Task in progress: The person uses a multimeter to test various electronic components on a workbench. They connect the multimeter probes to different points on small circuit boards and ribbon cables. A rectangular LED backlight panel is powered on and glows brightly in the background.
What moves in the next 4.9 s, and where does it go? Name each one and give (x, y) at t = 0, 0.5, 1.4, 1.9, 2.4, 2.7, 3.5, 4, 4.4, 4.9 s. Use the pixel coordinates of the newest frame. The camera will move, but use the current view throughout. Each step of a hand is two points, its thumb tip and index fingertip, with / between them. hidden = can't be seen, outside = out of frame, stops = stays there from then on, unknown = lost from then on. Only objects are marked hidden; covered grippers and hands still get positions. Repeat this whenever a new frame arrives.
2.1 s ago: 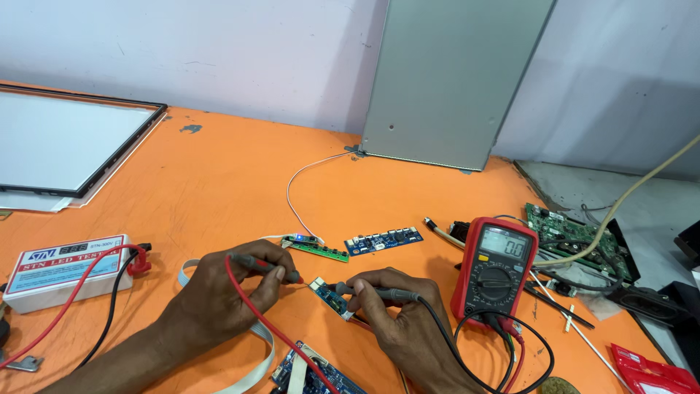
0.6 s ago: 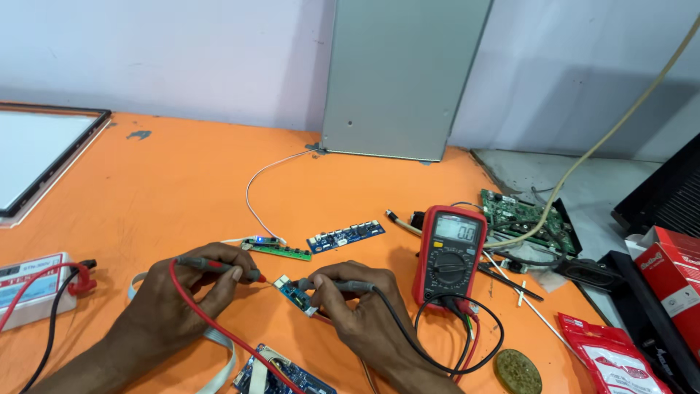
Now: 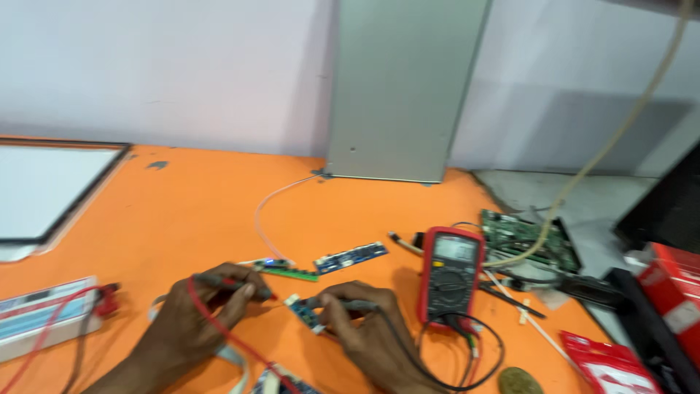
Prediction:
red-lead multimeter probe: (232, 285) (233, 282) (244, 293) (241, 300) stops
left hand: (247, 291)/(257, 294) (243, 286)/(255, 292) (256, 302)/(259, 292) (255, 311)/(261, 294) (257, 308)/(264, 295) stops

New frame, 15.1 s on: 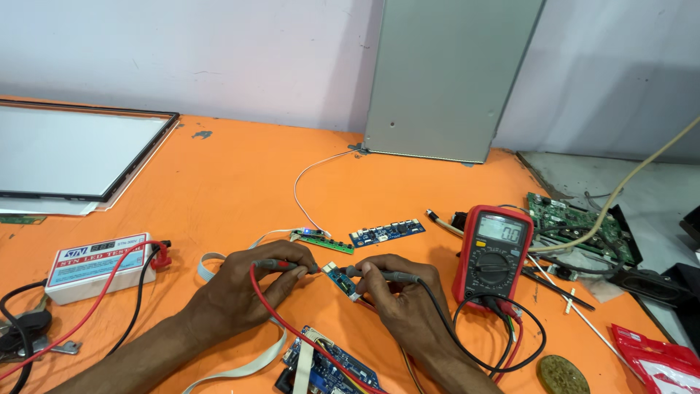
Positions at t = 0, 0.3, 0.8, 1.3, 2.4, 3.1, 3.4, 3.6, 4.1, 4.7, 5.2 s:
red-lead multimeter probe: (283, 265) (286, 265) (286, 264) (291, 278) (267, 272) (246, 286) (236, 292) stops
black-lead multimeter probe: (382, 275) (380, 276) (381, 275) (381, 275) hidden (425, 364) outside outside outside outside outside
large blue controller board: (331, 364) (331, 364) (331, 364) (331, 364) (331, 364) (331, 364) (331, 364) (331, 364) (331, 364) outside outside
black power cable with barrel plug: hidden hidden hidden hidden (297, 373) (297, 373) (297, 373) (297, 373) (297, 373) (286, 388) hidden
left hand: (302, 273)/(308, 264) (304, 274)/(307, 264) (304, 274)/(307, 264) (312, 288)/(315, 272) (267, 254)/(278, 238) (241, 287)/(250, 250) (236, 277)/(249, 223) (239, 266)/(247, 240) (282, 325)/(281, 315) outside outside
right hand: (364, 266)/(355, 272) (364, 267)/(352, 274) (364, 267)/(354, 273) (364, 267)/(354, 272) (444, 231)/(424, 222) (458, 345)/(451, 370) outside/(462, 370) (522, 390)/(472, 361) outside outside/(336, 384) outside/(339, 371)

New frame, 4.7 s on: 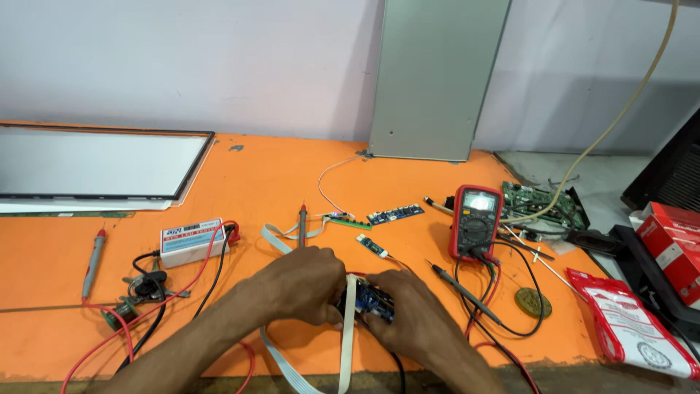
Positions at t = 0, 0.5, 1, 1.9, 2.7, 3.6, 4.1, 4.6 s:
large blue controller board: (374, 301) (376, 301) (376, 300) (388, 303) stops
multicolour wire harness with white connector: (400, 263) (400, 263) (400, 263) hidden (389, 250) (388, 256) (391, 257) (394, 262)
left hand: (336, 326)/(325, 308) (328, 321)/(321, 320) (332, 314)/(322, 314) (310, 294)/(307, 293) (381, 256)/(381, 245) (383, 261)/(389, 248) (383, 258)/(387, 250) (366, 254)/(374, 244)
right hand: (370, 318)/(375, 284) (364, 311)/(374, 282) (361, 308)/(372, 278) (390, 278)/(395, 258) (398, 251)/(399, 249) (391, 252)/(393, 263) (391, 253)/(395, 267) (397, 259)/(403, 273)

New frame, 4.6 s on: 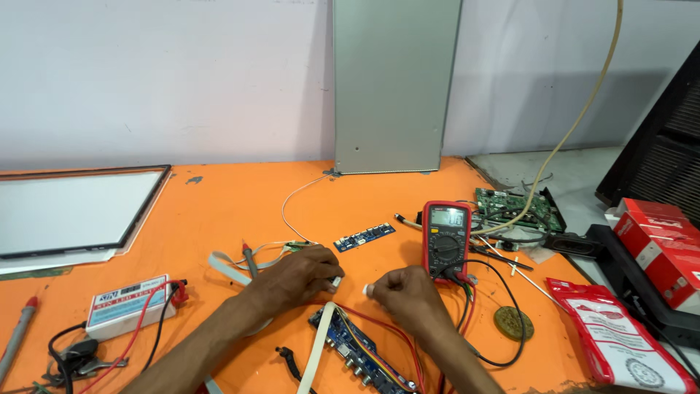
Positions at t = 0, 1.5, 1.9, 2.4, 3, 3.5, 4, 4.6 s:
multicolour wire harness with white connector: (367, 290) (367, 246) (367, 242) (368, 241) (366, 241) (366, 242) (368, 242) (372, 244)
left hand: (333, 288)/(342, 275) (360, 234)/(352, 234) (361, 238)/(353, 235) (363, 239)/(351, 236) (363, 240)/(352, 237) (361, 239)/(351, 238) (362, 239)/(353, 236) (361, 236)/(353, 231)
right hand: (368, 289)/(377, 303) (369, 244)/(372, 242) (370, 241)/(375, 240) stops

